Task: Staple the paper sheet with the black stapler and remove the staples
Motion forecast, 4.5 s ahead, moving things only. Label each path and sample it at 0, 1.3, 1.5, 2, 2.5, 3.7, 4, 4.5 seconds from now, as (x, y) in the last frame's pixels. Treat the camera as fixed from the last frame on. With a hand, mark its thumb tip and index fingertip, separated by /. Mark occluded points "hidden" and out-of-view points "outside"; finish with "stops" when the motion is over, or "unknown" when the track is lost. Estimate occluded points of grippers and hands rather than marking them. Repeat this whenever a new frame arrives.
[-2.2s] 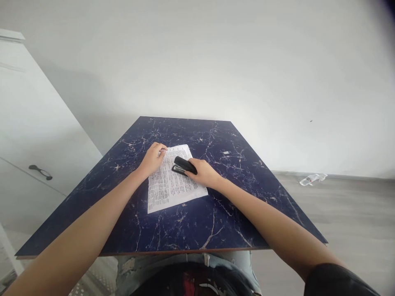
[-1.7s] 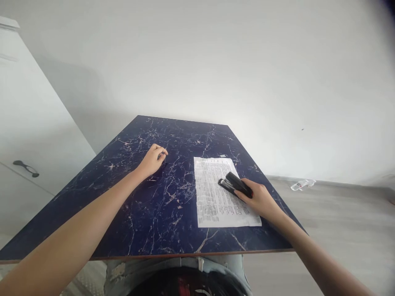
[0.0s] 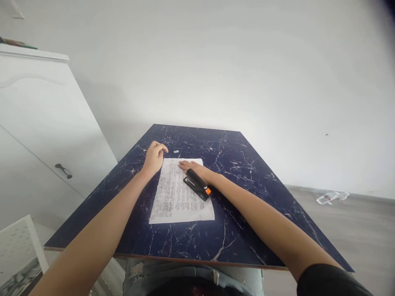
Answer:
black stapler: (197, 184) (203, 168) (202, 170) (202, 171) (195, 168) (203, 174) (206, 174) (199, 172)
printed paper sheet: (181, 191) (201, 195) stops
left hand: (160, 151)/(167, 154) (185, 159)/(189, 160) (186, 161)/(190, 163) (185, 156)/(189, 162) (186, 158)/(190, 160) (205, 172)/(199, 168) (203, 168)/(200, 166) (172, 159)/(175, 154)
right hand: (186, 175)/(177, 166) (204, 171)/(201, 162) (209, 168)/(202, 163) (210, 169)/(204, 165) (207, 174)/(197, 172) (203, 175)/(198, 171) (216, 162)/(216, 158) (237, 162)/(236, 164)

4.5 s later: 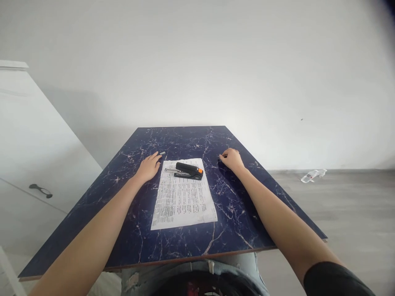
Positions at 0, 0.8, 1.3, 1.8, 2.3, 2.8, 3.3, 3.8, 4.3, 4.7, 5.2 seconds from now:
black stapler: (188, 171) (188, 172) (187, 172) (188, 171) (187, 171) (188, 172) (188, 172) (187, 174) (196, 162) (211, 159) (203, 171)
left hand: (158, 162)/(162, 156) (159, 163)/(164, 158) (159, 163)/(163, 165) (165, 156)/(166, 156) (172, 171)/(175, 169) (172, 172)/(174, 170) (168, 173)/(173, 171) (176, 178)/(175, 170) (178, 165)/(181, 161) (177, 171)/(181, 161) (170, 168)/(174, 159)
right hand: (223, 156)/(222, 158) (197, 163)/(199, 170) (198, 163)/(200, 169) (199, 163)/(202, 169) (198, 164)/(202, 170) (198, 164)/(202, 170) (193, 167)/(193, 167) (189, 176)/(187, 168) (197, 162)/(195, 157) (211, 161)/(211, 156) (202, 176)/(200, 171)

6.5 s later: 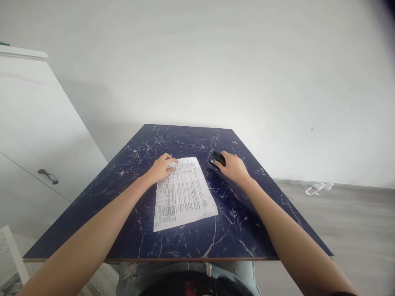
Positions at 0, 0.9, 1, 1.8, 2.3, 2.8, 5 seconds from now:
black stapler: (218, 161) (234, 183) (236, 184) (173, 181) (173, 181) (173, 181) hidden
printed paper sheet: (183, 193) (236, 201) (236, 199) (170, 201) (163, 201) (200, 198) (193, 197)
left hand: (175, 168)/(179, 163) (172, 160)/(172, 159) (171, 159)/(172, 159) (146, 144)/(152, 146) (144, 142)/(151, 146) (184, 184)/(188, 175) (179, 184)/(182, 176)
right hand: (216, 162)/(219, 161) (233, 185)/(235, 183) (239, 172)/(234, 173) (159, 165)/(158, 157) (163, 175)/(151, 172) (196, 174)/(189, 168) (191, 187)/(185, 185)

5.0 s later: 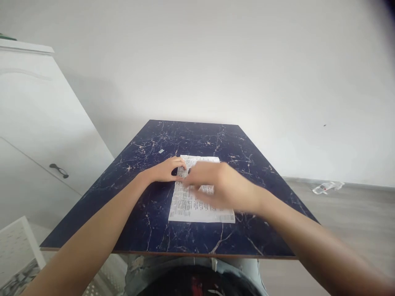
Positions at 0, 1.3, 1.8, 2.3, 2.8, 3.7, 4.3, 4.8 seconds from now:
left hand: (186, 180)/(189, 172) (185, 156)/(190, 156) (180, 148)/(179, 147) (201, 171)/(199, 161) (163, 154)/(164, 150) (184, 169)/(187, 166) (187, 173)/(187, 170) (185, 173)/(189, 169)
right hand: (200, 183)/(193, 181) (209, 171)/(196, 168) (203, 176)/(204, 173) (201, 173)/(195, 172) (237, 156)/(236, 157) (231, 158)/(228, 155) (228, 161)/(225, 157) (226, 160)/(223, 158)

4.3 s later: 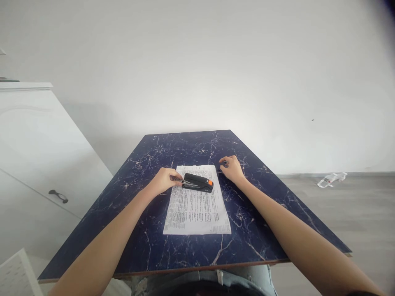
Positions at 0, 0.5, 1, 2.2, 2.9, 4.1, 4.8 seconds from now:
black stapler: (197, 183) (197, 183) (197, 182) (194, 183) (222, 164) (199, 176) (214, 160)
printed paper sheet: (197, 201) (197, 201) (197, 201) (197, 201) (192, 201) (187, 198) (188, 201)
left hand: (183, 184)/(183, 181) (181, 184)/(184, 180) (180, 181)/(182, 182) (183, 181)/(187, 179) (183, 177)/(182, 168) (177, 171)/(176, 166) (177, 174)/(177, 168)
right hand: (223, 167)/(220, 163) (220, 166)/(217, 164) (215, 169)/(211, 170) (191, 186)/(190, 181) (220, 163)/(220, 160) (194, 182)/(193, 176) (210, 164)/(212, 161)

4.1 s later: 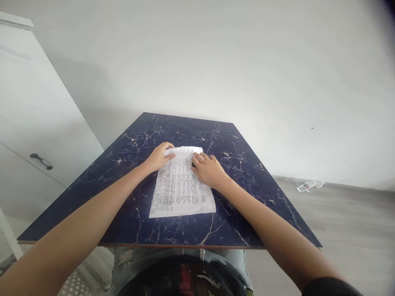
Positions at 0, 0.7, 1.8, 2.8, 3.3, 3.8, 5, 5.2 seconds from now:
black stapler: (196, 164) (214, 150) (239, 190) (239, 190) (239, 190) (195, 172) (189, 164) (188, 165)
printed paper sheet: (182, 183) (182, 186) (230, 202) (158, 196) (186, 189) stops
left hand: (174, 155)/(174, 149) (174, 158)/(174, 152) (173, 155)/(174, 153) (148, 134)/(154, 133) (183, 175)/(189, 163) (186, 175)/(184, 170) (184, 154)/(185, 150) (184, 157)/(187, 158)
right hand: (191, 168)/(190, 162) (211, 152)/(213, 151) (219, 162)/(220, 152) (158, 163)/(147, 162) (197, 147)/(194, 153) (201, 172)/(192, 167) (199, 173)/(185, 166) (197, 174)/(183, 168)

